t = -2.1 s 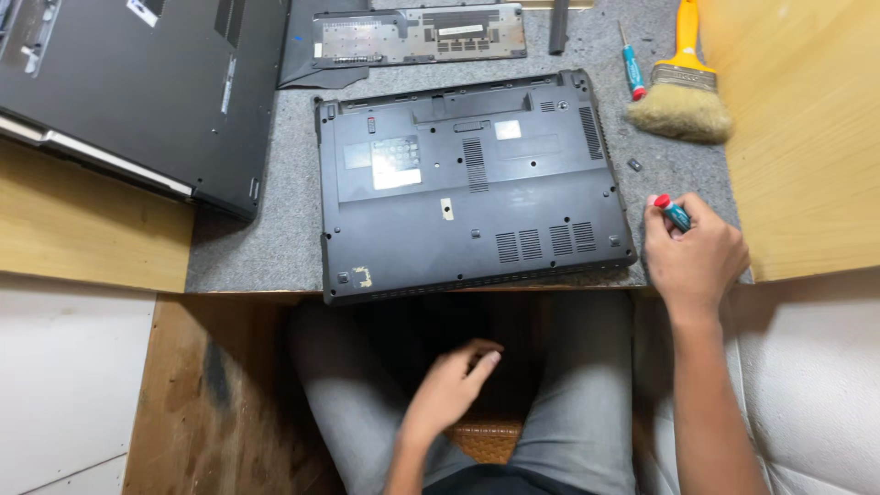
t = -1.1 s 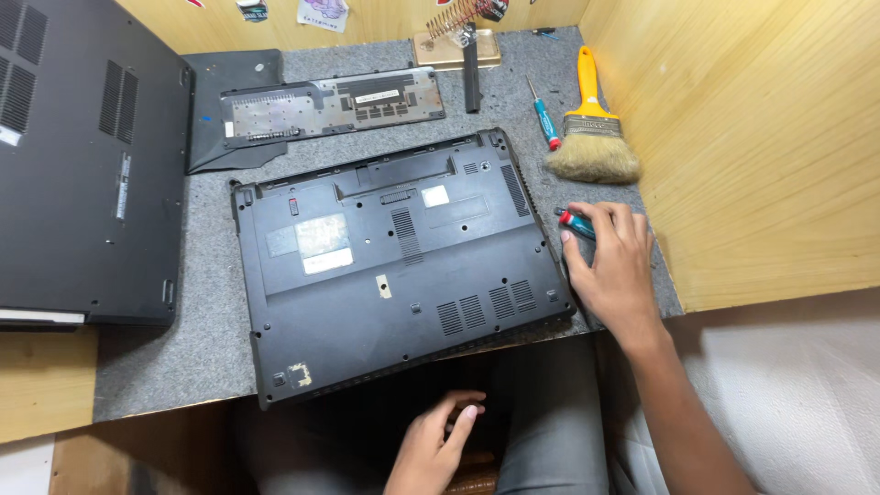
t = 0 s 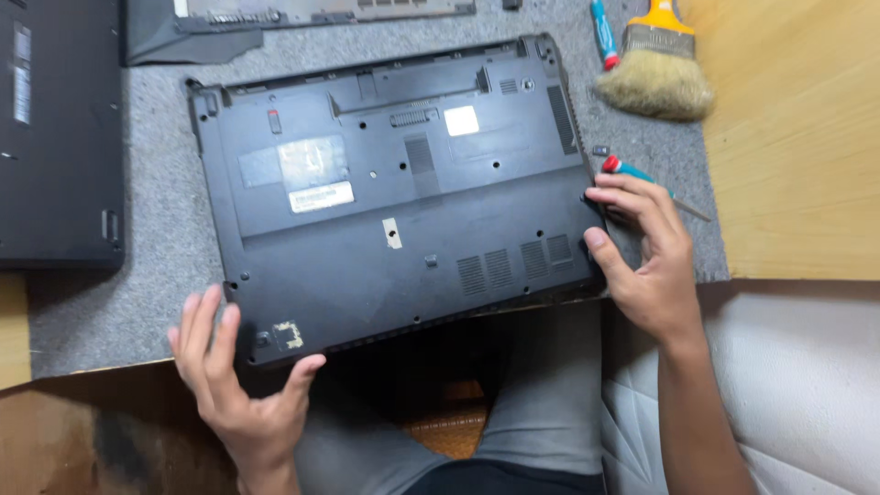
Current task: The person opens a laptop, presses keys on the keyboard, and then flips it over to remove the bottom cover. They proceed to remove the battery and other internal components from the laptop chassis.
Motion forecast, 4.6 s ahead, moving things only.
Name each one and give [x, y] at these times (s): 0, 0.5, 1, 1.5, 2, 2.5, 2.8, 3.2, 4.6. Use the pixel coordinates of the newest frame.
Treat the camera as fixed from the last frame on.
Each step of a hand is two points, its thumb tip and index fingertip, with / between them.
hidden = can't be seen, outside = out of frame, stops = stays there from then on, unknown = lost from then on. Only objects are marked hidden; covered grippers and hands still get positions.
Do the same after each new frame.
dark grey Acer laptop: [396, 197] [409, 175] [420, 161] [405, 164] [496, 173] [453, 130] [439, 147] [424, 163] [427, 140]
teal screwdriver with red cap: [643, 183] [674, 191] [672, 149] stops
left hand: [323, 365]/[236, 324] [321, 318]/[202, 259] [358, 310]/[159, 251] [180, 281]/[155, 224] unknown
right hand: [593, 235]/[593, 203] [658, 194]/[653, 174] [566, 241]/[621, 185] [555, 211]/[591, 194] [454, 288]/[443, 240] [728, 196]/[710, 174] [678, 175]/[656, 169] [645, 173]/[634, 169] [582, 266]/[649, 162]

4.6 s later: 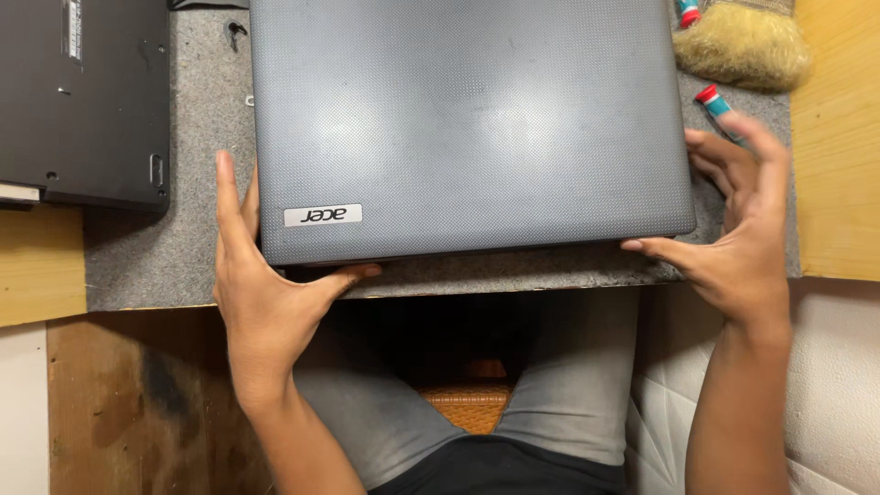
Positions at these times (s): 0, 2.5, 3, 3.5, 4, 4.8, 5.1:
dark grey Acer laptop: [467, 110] [460, 68] [463, 89] [466, 94] [466, 95] [456, 84] [461, 65]
left hand: [383, 270]/[208, 164] [362, 265]/[274, 165] [358, 279]/[257, 158] [357, 257]/[307, 212] [376, 266]/[292, 169] [370, 270]/[288, 173] [366, 264]/[301, 190]

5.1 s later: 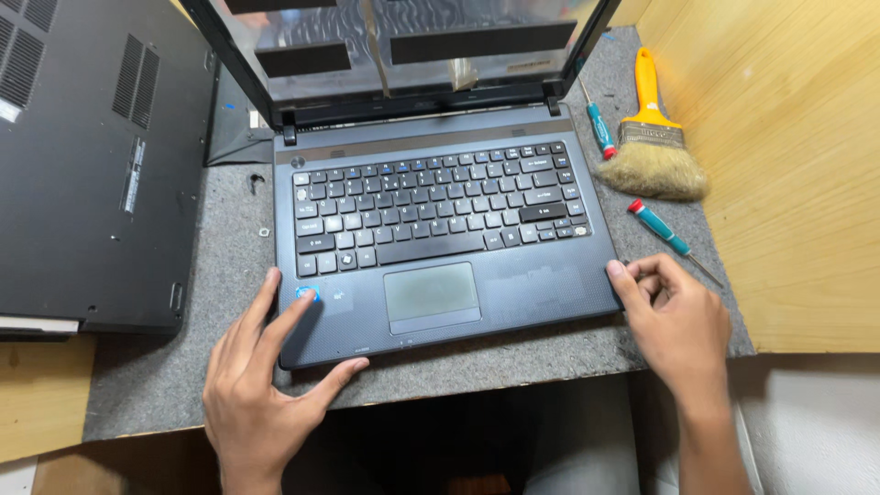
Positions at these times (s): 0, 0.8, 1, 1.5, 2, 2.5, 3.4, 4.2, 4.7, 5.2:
left hand: [364, 368]/[309, 304] [355, 372]/[269, 320] [419, 450]/[483, 432] [352, 368]/[276, 328] stops
right hand: [615, 278]/[628, 299] [628, 281]/[636, 294] [626, 284]/[633, 296] [633, 281]/[636, 292] [615, 261]/[615, 252] [597, 272]/[599, 253] [508, 273]/[491, 250] [515, 260]/[505, 238] [487, 257]/[501, 244] [496, 246]/[494, 237]

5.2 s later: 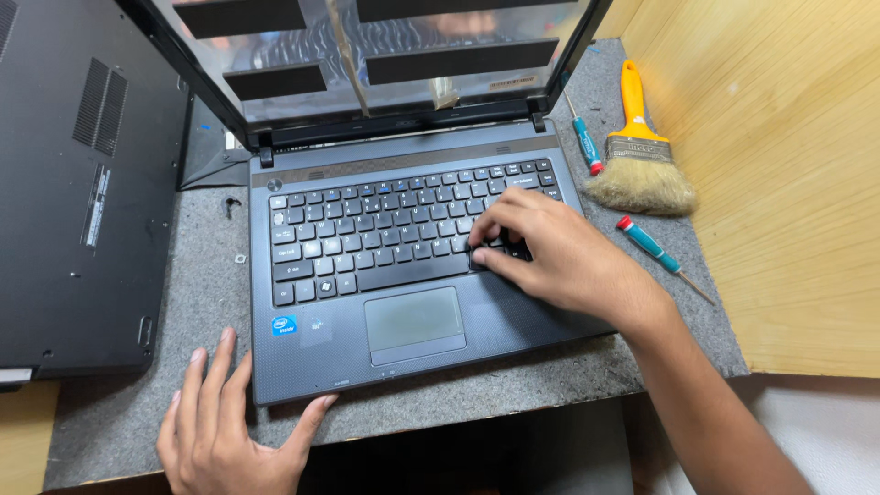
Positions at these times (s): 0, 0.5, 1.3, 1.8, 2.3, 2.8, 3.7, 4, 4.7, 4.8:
left hand: [329, 393]/[253, 362] [329, 393]/[254, 362] [328, 393]/[254, 361] [328, 391]/[253, 364] [330, 393]/[254, 363] [329, 393]/[251, 360] [308, 284]/[253, 225] [255, 274]/[238, 232] stops
right hand: [478, 265]/[476, 256] [482, 278]/[484, 267] [483, 278]/[478, 261] [467, 275]/[487, 264] [470, 265]/[490, 238] [483, 276]/[477, 263] [513, 280]/[504, 253] [482, 283]/[474, 266] [486, 255]/[485, 251] [488, 250]/[488, 248]

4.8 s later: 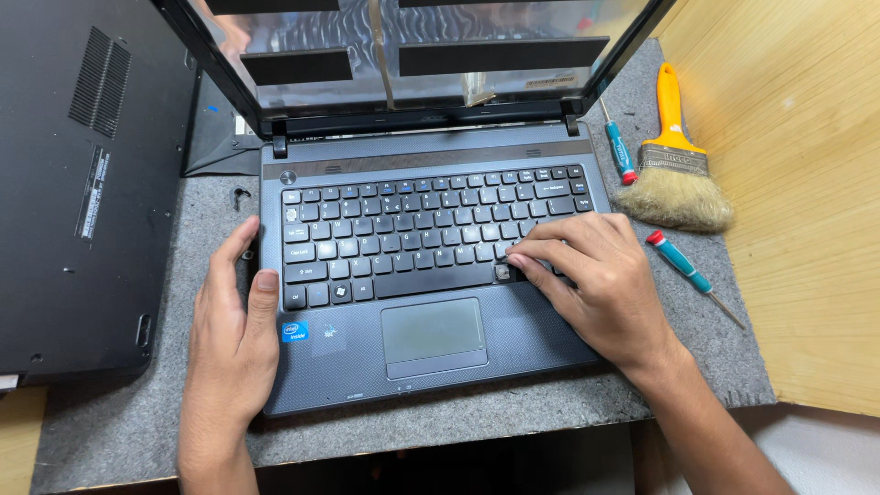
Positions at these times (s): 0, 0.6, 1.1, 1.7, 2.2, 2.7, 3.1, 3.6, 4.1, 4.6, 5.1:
black Alt keycap: [505, 258] [499, 272] stops
right hand: [515, 265]/[515, 262] [505, 291]/[504, 284] [507, 298]/[497, 283] [502, 310]/[510, 274] [486, 319]/[509, 290] [493, 308]/[503, 283] [497, 313]/[499, 287] [503, 301]/[501, 276] [499, 299]/[498, 277] [506, 291]/[498, 281] [510, 295]/[505, 284]

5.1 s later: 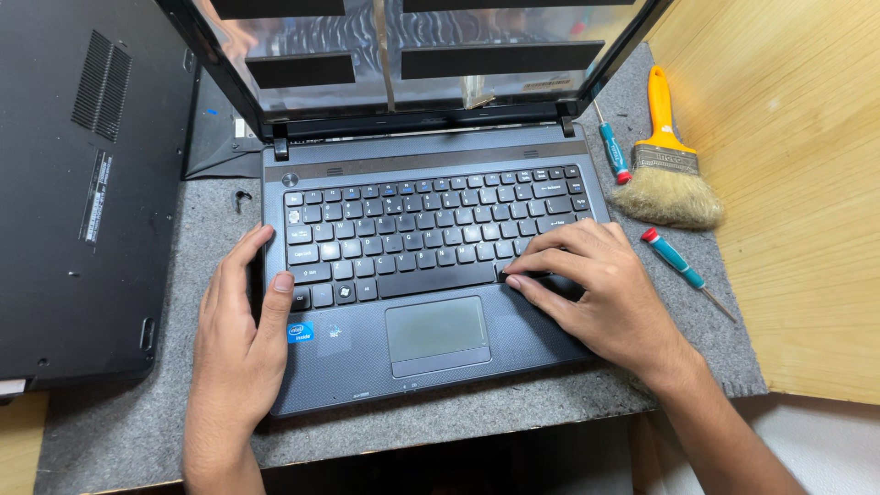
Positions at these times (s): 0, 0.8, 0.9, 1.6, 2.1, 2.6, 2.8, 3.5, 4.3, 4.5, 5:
left hand: [283, 284]/[268, 239] [283, 285]/[270, 239] [283, 285]/[271, 239] [284, 285]/[270, 240] [280, 303]/[256, 247] [327, 426]/[246, 305] [324, 428]/[245, 309] [291, 422]/[202, 310] [293, 416]/[259, 318] [249, 426]/[255, 324] [268, 421]/[258, 324]
right hand: [512, 291]/[507, 280] [510, 288]/[506, 280] [509, 287]/[507, 278] [499, 290]/[512, 294] [463, 402]/[463, 342] [450, 399]/[434, 381] [444, 393]/[426, 385] [254, 487]/[231, 430] [254, 478]/[248, 414] [249, 466]/[252, 414] [236, 471]/[254, 414]

